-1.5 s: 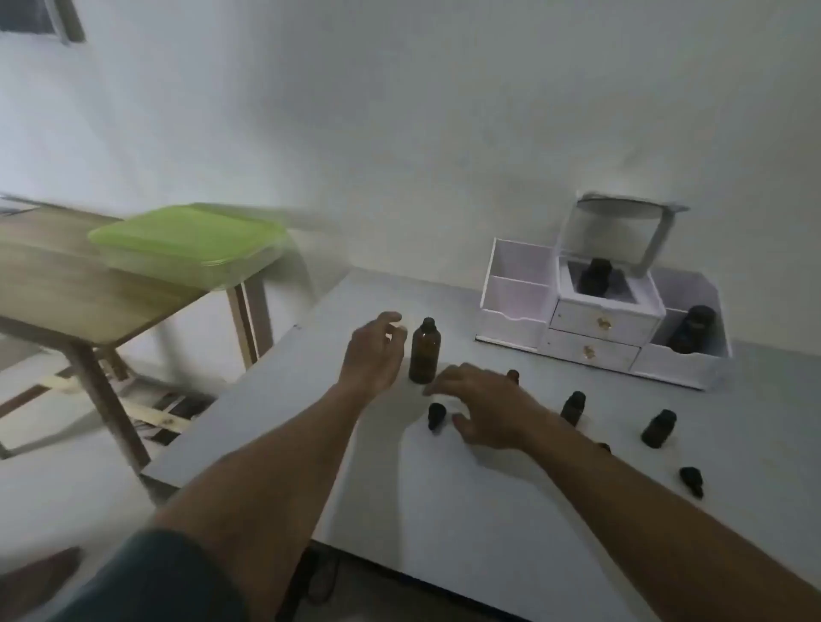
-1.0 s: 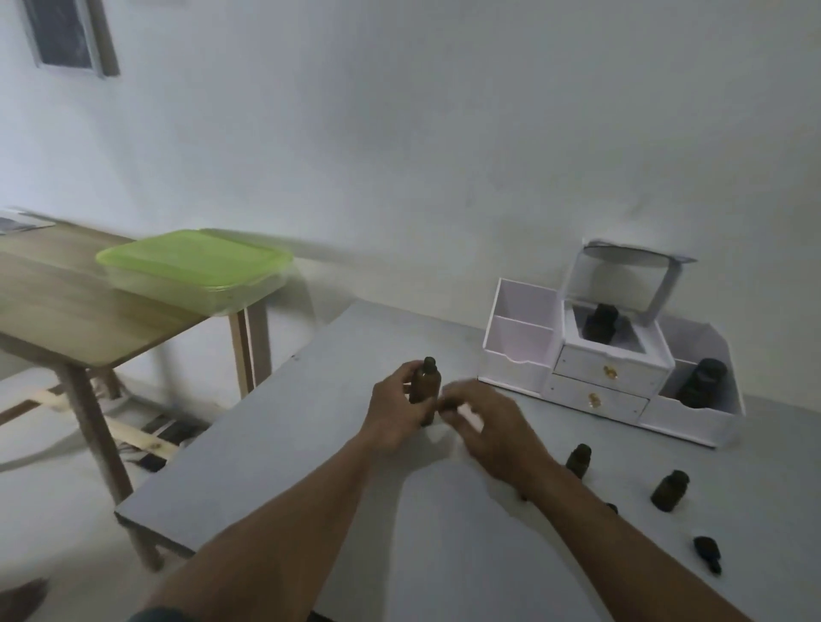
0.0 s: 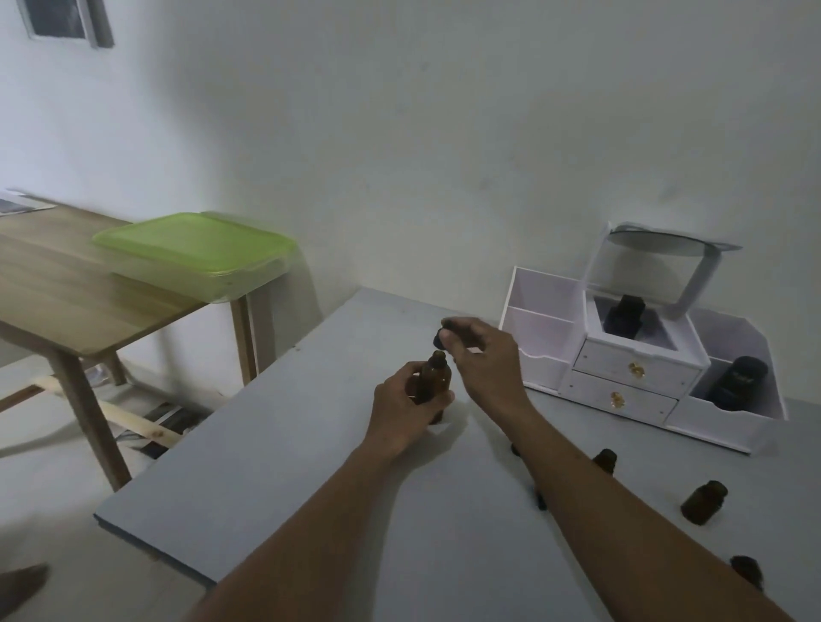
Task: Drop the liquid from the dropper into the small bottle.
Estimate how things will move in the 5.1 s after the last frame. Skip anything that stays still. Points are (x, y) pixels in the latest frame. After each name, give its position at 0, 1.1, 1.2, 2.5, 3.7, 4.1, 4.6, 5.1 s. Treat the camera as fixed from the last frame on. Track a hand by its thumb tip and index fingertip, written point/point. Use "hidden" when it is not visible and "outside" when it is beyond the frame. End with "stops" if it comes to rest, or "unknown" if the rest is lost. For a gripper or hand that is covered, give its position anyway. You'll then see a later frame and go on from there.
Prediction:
large dropper with black bulb and long glass pipette: (441, 340) (434, 358) (435, 357) (580, 354) (574, 381) (568, 386) (570, 359) (496, 304)
left hand: (454, 391)/(436, 367) (451, 388)/(438, 369) (451, 389)/(438, 370) (443, 419)/(424, 411) (532, 446)/(525, 415) (534, 445)/(526, 417) (519, 442)/(505, 410) (430, 404)/(405, 377)
right hand: (449, 332)/(444, 322) (438, 345)/(439, 334) (438, 345)/(439, 334) (592, 340)/(592, 333) (587, 366)/(584, 362) (580, 369)/(581, 363) (580, 343)/(584, 337) (509, 291)/(509, 285)

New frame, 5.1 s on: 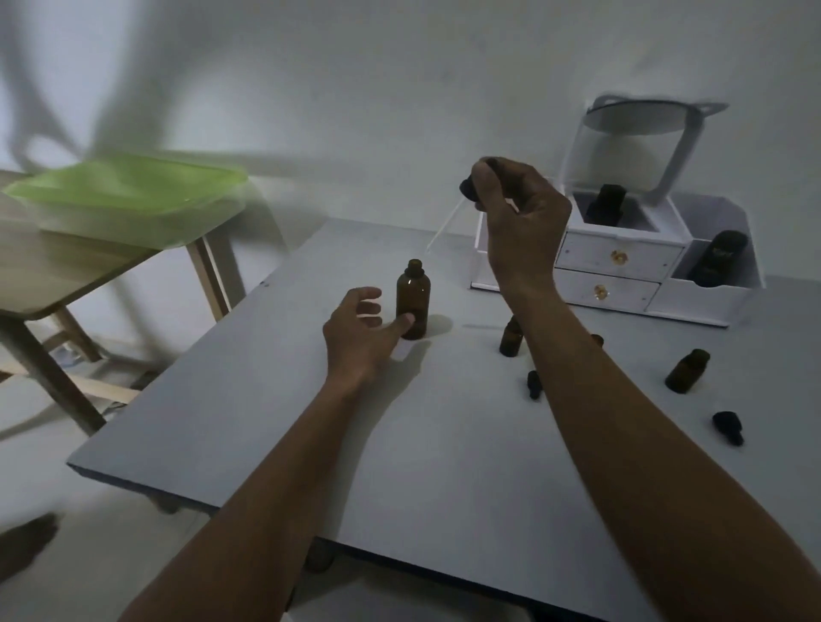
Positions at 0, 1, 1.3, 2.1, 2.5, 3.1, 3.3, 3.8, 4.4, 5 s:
large dropper with black bulb and long glass pipette: (470, 189) (418, 249) (414, 266) (416, 245) (491, 172) (572, 239) (570, 248) (552, 262) (550, 253) (474, 184)
left hand: (411, 315)/(383, 293) (432, 309)/(405, 285) (431, 310)/(405, 285) (430, 310)/(406, 287) (418, 321)/(384, 288) (531, 340)/(503, 304) (530, 341)/(507, 308) (525, 339)/(512, 315) (528, 338)/(502, 307) (405, 315)/(384, 299)
right hand: (482, 171)/(482, 165) (419, 231)/(420, 229) (414, 246)/(415, 244) (416, 225)/(417, 227) (503, 146)/(502, 149) (580, 215)/(580, 213) (579, 226)/(579, 224) (558, 239)/(556, 239) (555, 228)/(554, 227) (485, 166)/(487, 155)

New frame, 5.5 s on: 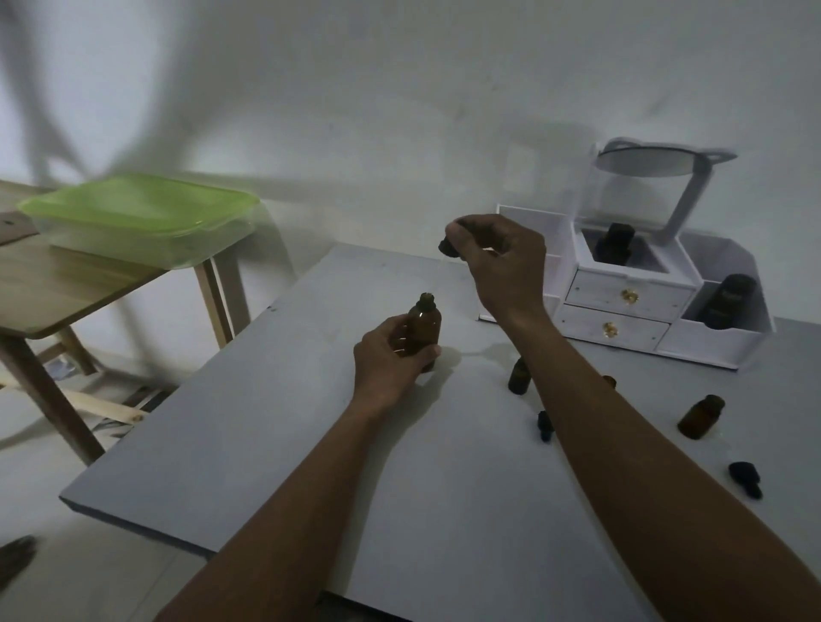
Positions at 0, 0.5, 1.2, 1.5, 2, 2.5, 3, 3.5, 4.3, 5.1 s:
large dropper with black bulb and long glass pipette: (449, 246) (426, 301) (463, 222) (556, 222) (579, 282) (565, 293) (565, 293) (562, 275) (457, 239) (427, 296)
left hand: (441, 346)/(412, 314) (439, 346)/(413, 316) (439, 356)/(406, 318) (460, 375)/(443, 357) (547, 378)/(520, 346) (537, 378)/(523, 352) (534, 377)/(521, 354) (534, 382)/(510, 348) (442, 350)/(411, 309) (422, 360)/(396, 343)
right hand: (455, 227)/(454, 225) (426, 280)/(425, 279) (471, 201)/(471, 202) (567, 202)/(567, 196) (587, 261)/(588, 254) (570, 269)/(566, 269) (572, 273)/(566, 274) (568, 249)/(564, 249) (463, 218)/(460, 219) (468, 314)/(468, 299)

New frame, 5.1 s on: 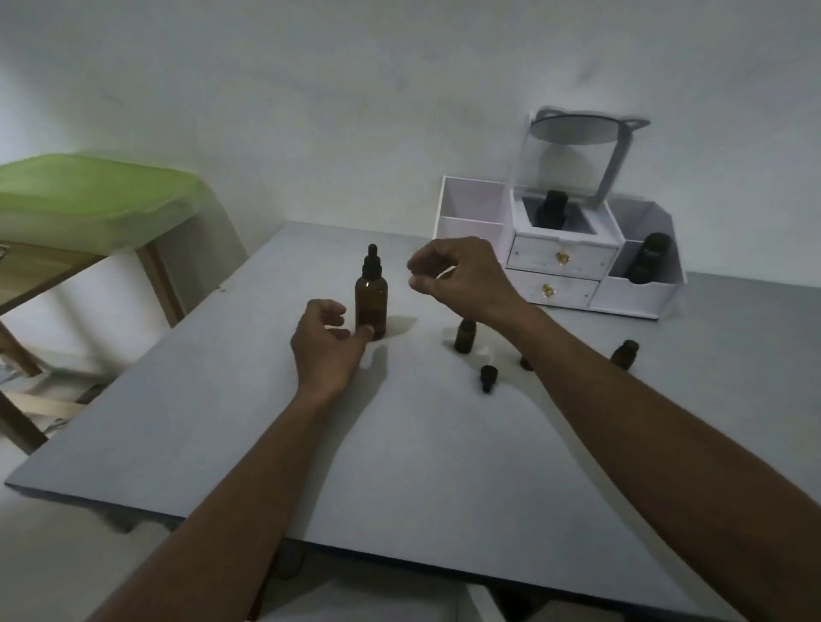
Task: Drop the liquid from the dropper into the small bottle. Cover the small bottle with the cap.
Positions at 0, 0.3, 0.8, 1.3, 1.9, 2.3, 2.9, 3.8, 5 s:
small black dropper cap: (489, 377) (489, 377) (490, 321) (479, 296) (471, 311) stops
left hand: (372, 327)/(346, 312) (426, 347)/(412, 332) (474, 347)/(454, 307) (474, 341)/(469, 317) (470, 342)/(468, 321) (468, 350)/(474, 332) (474, 344)/(473, 321) (472, 340)/(471, 317) (456, 341)/(438, 315)
right hand: (411, 279)/(410, 265) (493, 362)/(461, 353) (486, 338)/(480, 316) (473, 311)/(474, 287) (457, 322)/(466, 287) (450, 318)/(465, 294) (470, 316)/(472, 294) (465, 313)/(473, 298) (460, 294)/(471, 273)

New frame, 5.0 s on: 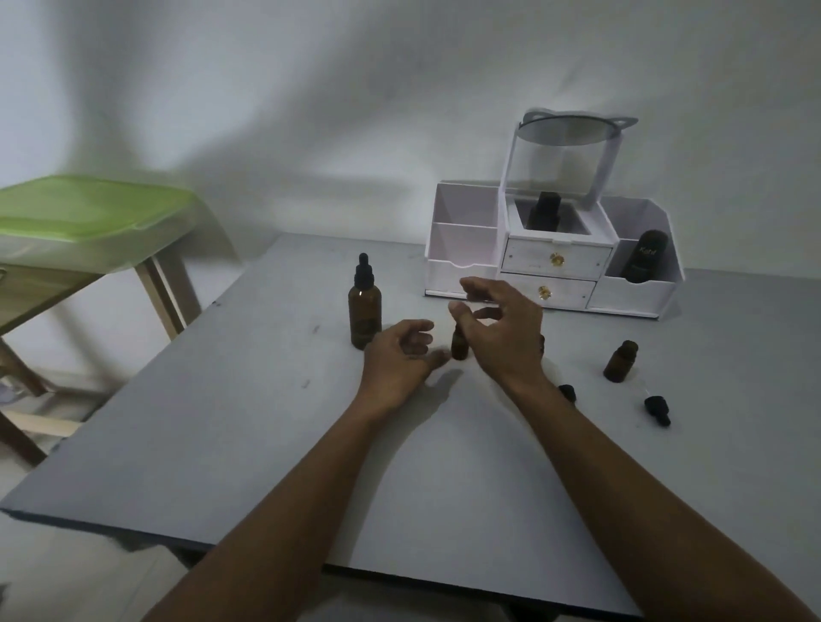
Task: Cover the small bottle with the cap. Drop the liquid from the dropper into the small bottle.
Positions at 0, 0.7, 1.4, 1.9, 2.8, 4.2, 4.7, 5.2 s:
large dropper with black bulb and long glass pipette: (363, 273) (365, 277) (363, 236) (512, 190) (590, 271) (476, 215) (392, 213) (363, 265)
left hand: (451, 349)/(433, 323) (379, 327)/(352, 294) (375, 331)/(352, 301) (453, 372)/(441, 356) (563, 360)/(536, 327) (419, 349)/(414, 338) (388, 321)/(348, 286) (376, 319)/(354, 290)
right hand: (454, 301)/(464, 279) (357, 260)/(362, 254) (357, 216)/(357, 221) (524, 168)/(519, 166) (594, 247)/(596, 246) (482, 200)/(482, 191) (391, 195)/(391, 189) (355, 250)/(359, 244)

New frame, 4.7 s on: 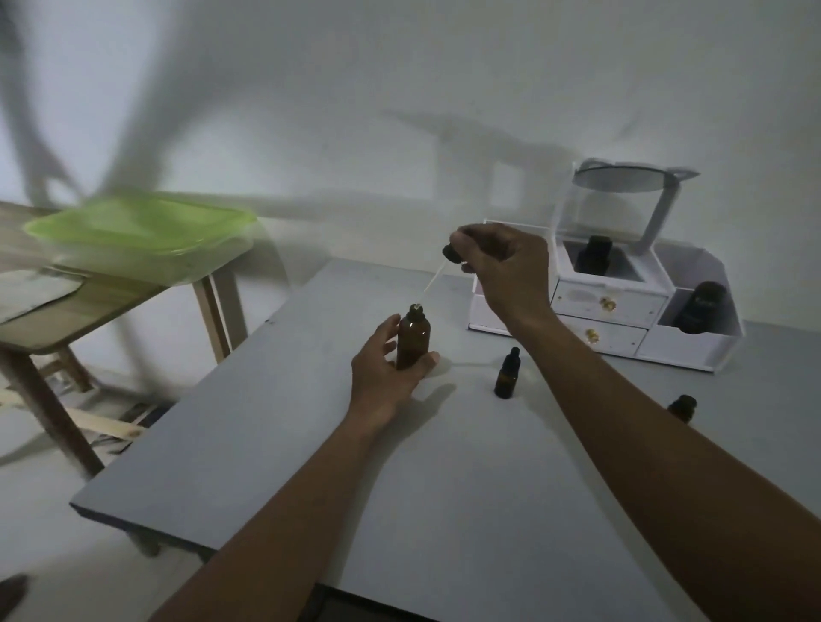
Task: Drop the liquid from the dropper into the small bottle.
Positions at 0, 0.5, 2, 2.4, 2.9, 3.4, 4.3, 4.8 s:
large dropper with black bulb and long glass pipette: (454, 251) (417, 298) (518, 198) (630, 260) (652, 312) (639, 324) (643, 305) (515, 259)
left hand: (438, 354)/(399, 315) (425, 350)/(404, 319) (430, 372)/(409, 346) (574, 415)/(555, 384) (617, 405)/(582, 365) (600, 403)/(594, 379) (610, 407)/(587, 370) (464, 399)/(456, 387)
right hand: (456, 235)/(455, 229) (413, 282)/(416, 277) (523, 175)/(521, 181) (638, 239)/(636, 237) (653, 291)/(653, 289) (639, 302)/(640, 302) (646, 278)/(643, 280) (522, 242)/(522, 239)

